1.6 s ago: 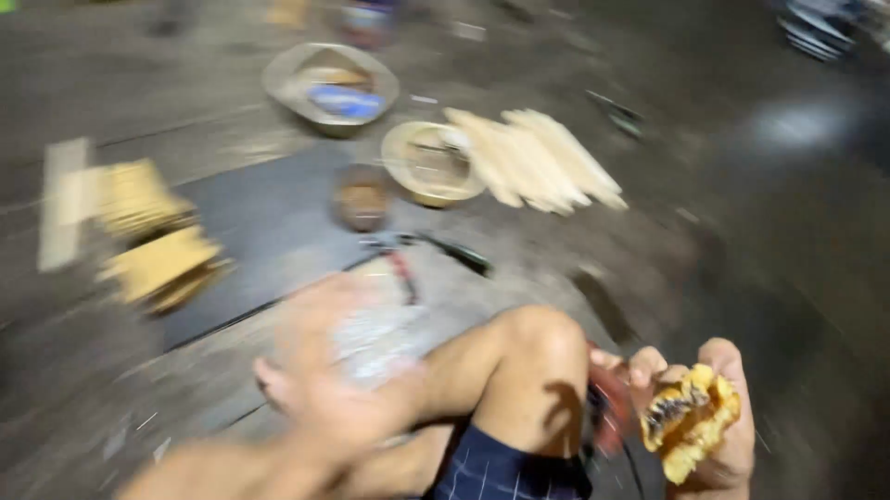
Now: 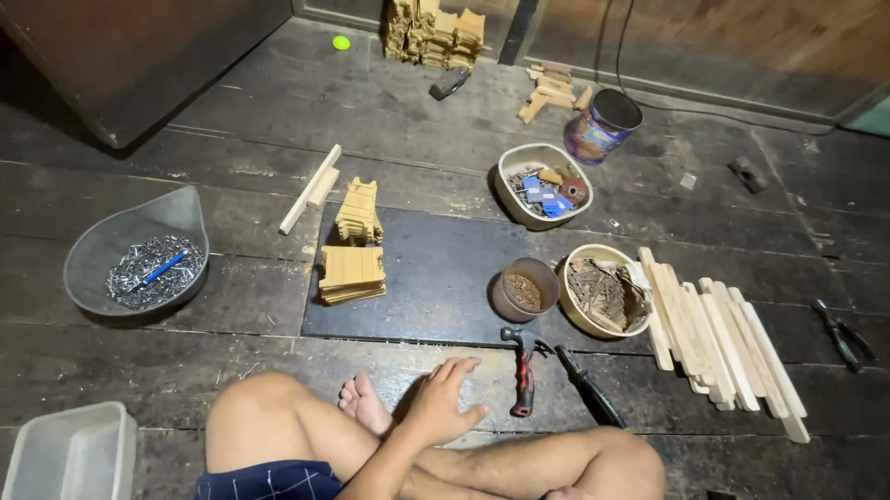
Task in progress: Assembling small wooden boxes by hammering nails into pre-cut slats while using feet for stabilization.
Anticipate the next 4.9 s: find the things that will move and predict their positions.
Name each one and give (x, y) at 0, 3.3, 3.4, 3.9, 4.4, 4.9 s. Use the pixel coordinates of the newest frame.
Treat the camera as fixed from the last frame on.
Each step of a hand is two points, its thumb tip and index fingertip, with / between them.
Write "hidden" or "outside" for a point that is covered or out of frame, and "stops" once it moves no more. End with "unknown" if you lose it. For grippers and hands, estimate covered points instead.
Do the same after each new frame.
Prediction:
left hand: (481, 408)/(476, 359) (482, 420)/(482, 379) (481, 420)/(481, 382) (481, 422)/(482, 386) (479, 427)/(483, 391) (476, 429)/(480, 392)

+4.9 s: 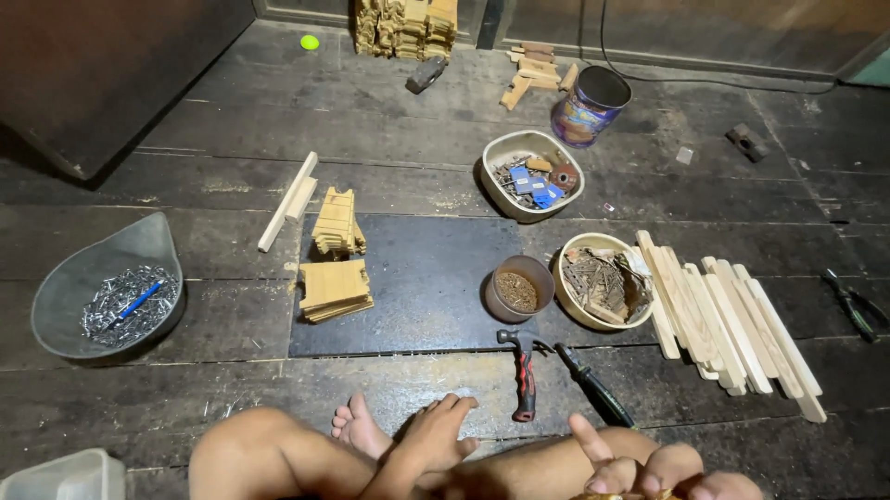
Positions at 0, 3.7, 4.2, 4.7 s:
bitten golden pastry: (598, 496) hidden hidden outside
left hand: (470, 443)/(473, 401) (476, 453)/(480, 407) (476, 454)/(483, 409) (483, 455)/(490, 414)

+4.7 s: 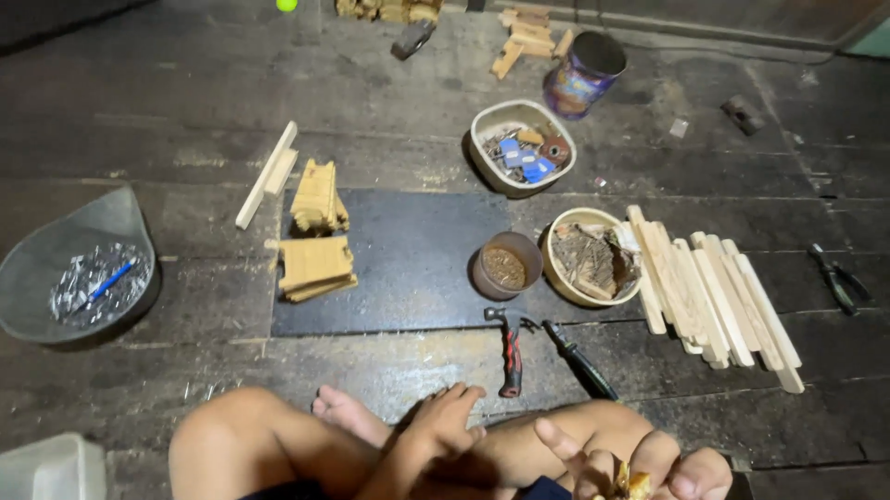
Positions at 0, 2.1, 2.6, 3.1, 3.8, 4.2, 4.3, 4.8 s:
flat grooved wooden panel: (316, 260) (316, 260) (316, 260) (316, 260) (316, 260) (316, 260) (316, 260) (280, 269)

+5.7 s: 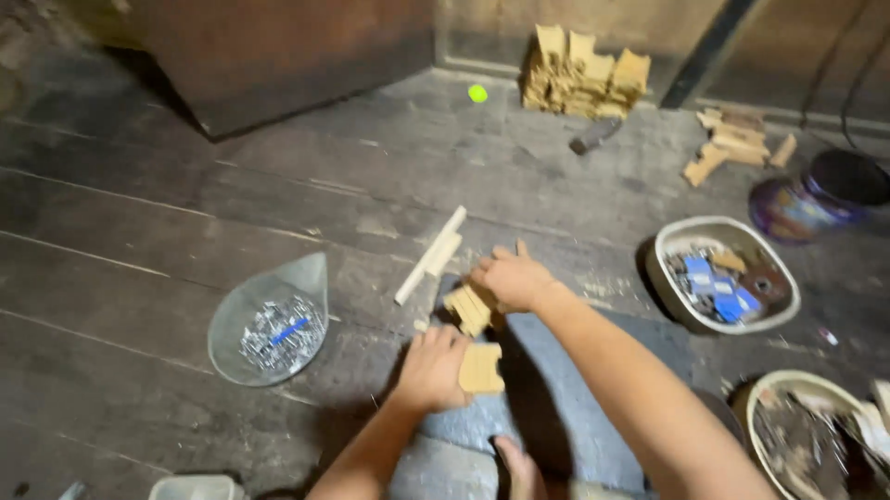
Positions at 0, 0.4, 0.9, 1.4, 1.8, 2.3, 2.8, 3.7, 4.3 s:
flat grooved wooden panel: (473, 367) (475, 364) (523, 375) (576, 413) (572, 414) (575, 415) (573, 422) stops
partly assembled wooden box: (474, 299) (563, 365) (568, 387) (576, 377) (576, 369) (581, 369) (579, 376) stops
left hand: (467, 391)/(466, 341) (479, 399)/(465, 338) (531, 414)/(519, 342) (574, 448)/(584, 384) (556, 436)/(572, 385) (556, 443)/(571, 387) (554, 444)/(567, 389) (546, 439)/(561, 392) (547, 447)/(562, 398)
right hand: (505, 302)/(482, 276) (570, 397)/(590, 369) (569, 425)/(589, 390) (573, 450)/(589, 423) (573, 445)/(586, 429) (577, 448)/(584, 431) (574, 453)/(585, 436) (671, 426)/(667, 420) (611, 445)/(618, 434)

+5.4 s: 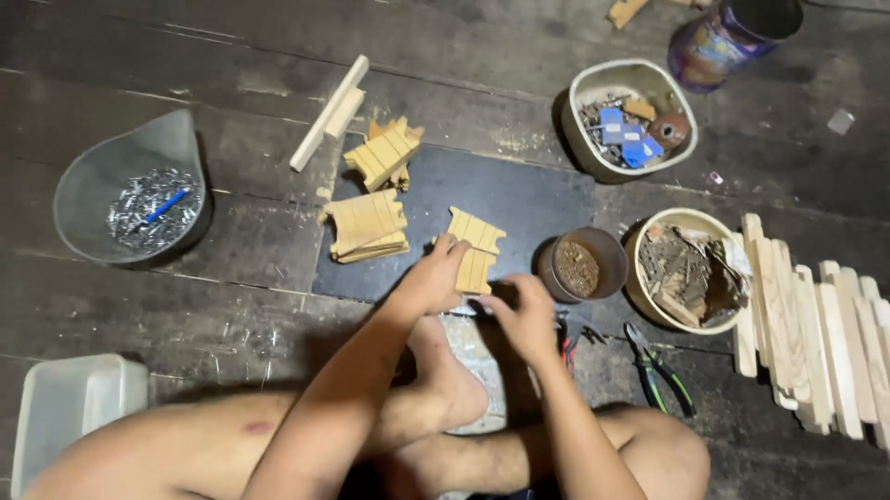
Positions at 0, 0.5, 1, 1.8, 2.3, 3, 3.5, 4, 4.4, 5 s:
red and black claw hammer: (567, 350) (570, 339) (528, 310) (526, 310) (519, 303) (513, 304) (539, 343) (520, 377) stops
left hand: (454, 289)/(466, 244) (458, 287)/(469, 241) (456, 282)/(467, 237) (451, 281)/(469, 236) (448, 280)/(466, 235) (448, 281)/(466, 234) (449, 283)/(467, 236) (462, 286)/(475, 240) (474, 296)/(484, 244) (466, 296)/(478, 237)
right hand: (490, 297)/(509, 287) (553, 351)/(558, 351) (508, 332)/(533, 305) (504, 335)/(521, 306) (501, 334)/(516, 301) (502, 334)/(514, 306) (523, 362)/(539, 335) (589, 318)/(598, 302) (572, 278)/(573, 272) (583, 286)/(585, 281)

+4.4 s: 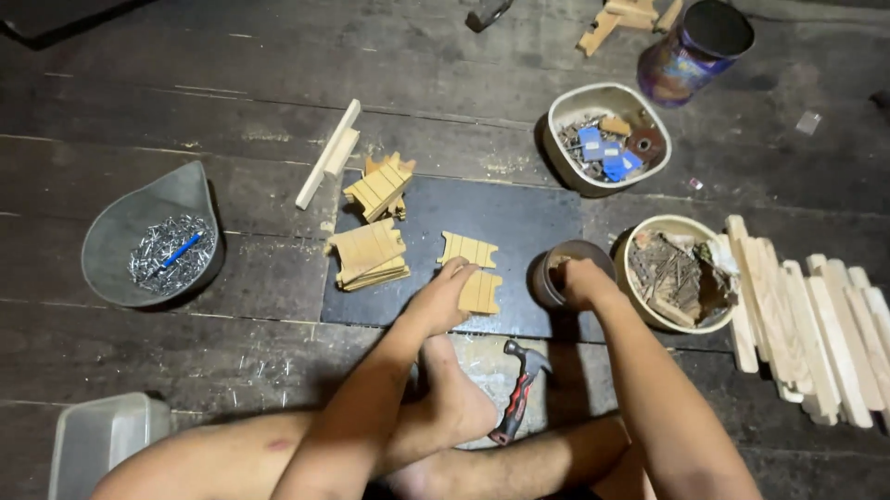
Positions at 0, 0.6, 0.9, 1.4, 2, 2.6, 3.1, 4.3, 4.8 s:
red and black claw hammer: (520, 389) (520, 389) (520, 389) (520, 389) (520, 389) (520, 389) (520, 389) (513, 342) (484, 334)
left hand: (468, 318)/(475, 268) (460, 319)/(468, 261) (441, 316)/(446, 280) (443, 312)/(446, 300) (441, 320)/(440, 316) (441, 318)/(438, 312) (441, 319)/(438, 313) (442, 313)/(437, 305) (445, 310)/(439, 303)
right hand: (565, 294)/(566, 289) (576, 302)/(578, 296) (572, 299)/(574, 295) (577, 285)/(576, 282) (585, 291)/(586, 286) (531, 298)/(531, 295) (458, 311)/(461, 312) (496, 372)/(508, 342) (476, 366)/(490, 337)

